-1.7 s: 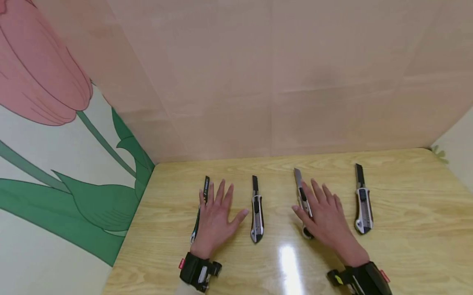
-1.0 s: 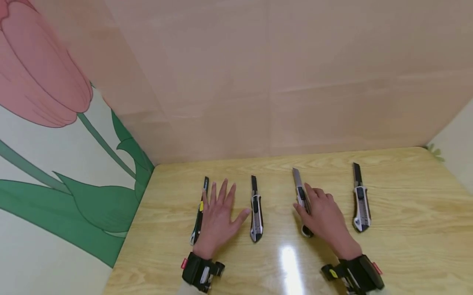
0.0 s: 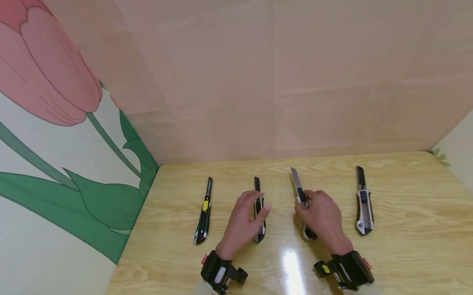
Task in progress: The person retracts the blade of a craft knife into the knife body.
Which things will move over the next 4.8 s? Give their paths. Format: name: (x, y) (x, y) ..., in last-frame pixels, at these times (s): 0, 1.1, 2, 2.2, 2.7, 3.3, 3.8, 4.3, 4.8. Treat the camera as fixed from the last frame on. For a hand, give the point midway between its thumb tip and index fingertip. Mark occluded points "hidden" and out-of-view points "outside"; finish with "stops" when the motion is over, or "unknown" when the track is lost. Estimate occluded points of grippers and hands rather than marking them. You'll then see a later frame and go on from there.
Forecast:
silver craft knife with round end: hidden (290, 207) (281, 211) stops

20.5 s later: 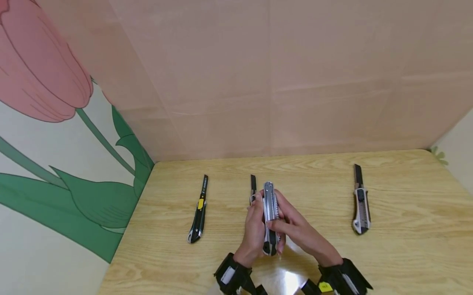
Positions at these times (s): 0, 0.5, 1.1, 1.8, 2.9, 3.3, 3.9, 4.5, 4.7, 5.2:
silver craft knife with round end: (270, 218) (270, 218) (271, 217) (270, 217) (271, 218) (271, 218) (271, 218) (273, 218) (274, 216) (280, 211)
left hand: (281, 194) (280, 193) (282, 194) (284, 201) (284, 205) (285, 201) (285, 199) (286, 199) (287, 200) (281, 201)
right hand: (278, 204) (278, 204) (278, 203) (276, 203) (278, 205) (275, 204) (280, 199) (283, 197) (284, 195) (291, 191)

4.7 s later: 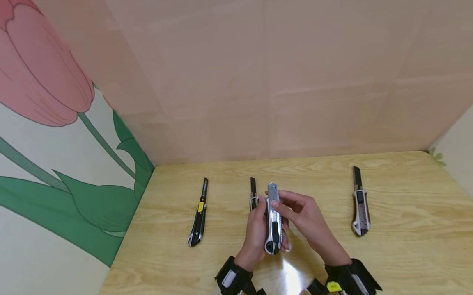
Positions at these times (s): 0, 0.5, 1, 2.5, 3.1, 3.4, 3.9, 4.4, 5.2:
silver craft knife with round end: (273, 218) (280, 213) (283, 216) (286, 215) (286, 215) (286, 215) (286, 216) (285, 216) (285, 225)
left hand: (287, 201) (280, 202) (267, 196) (264, 196) (262, 195) (262, 195) (260, 195) stops
right hand: (283, 197) (291, 193) (293, 197) (298, 199) (300, 199) (300, 199) (300, 199) (300, 200) (288, 200)

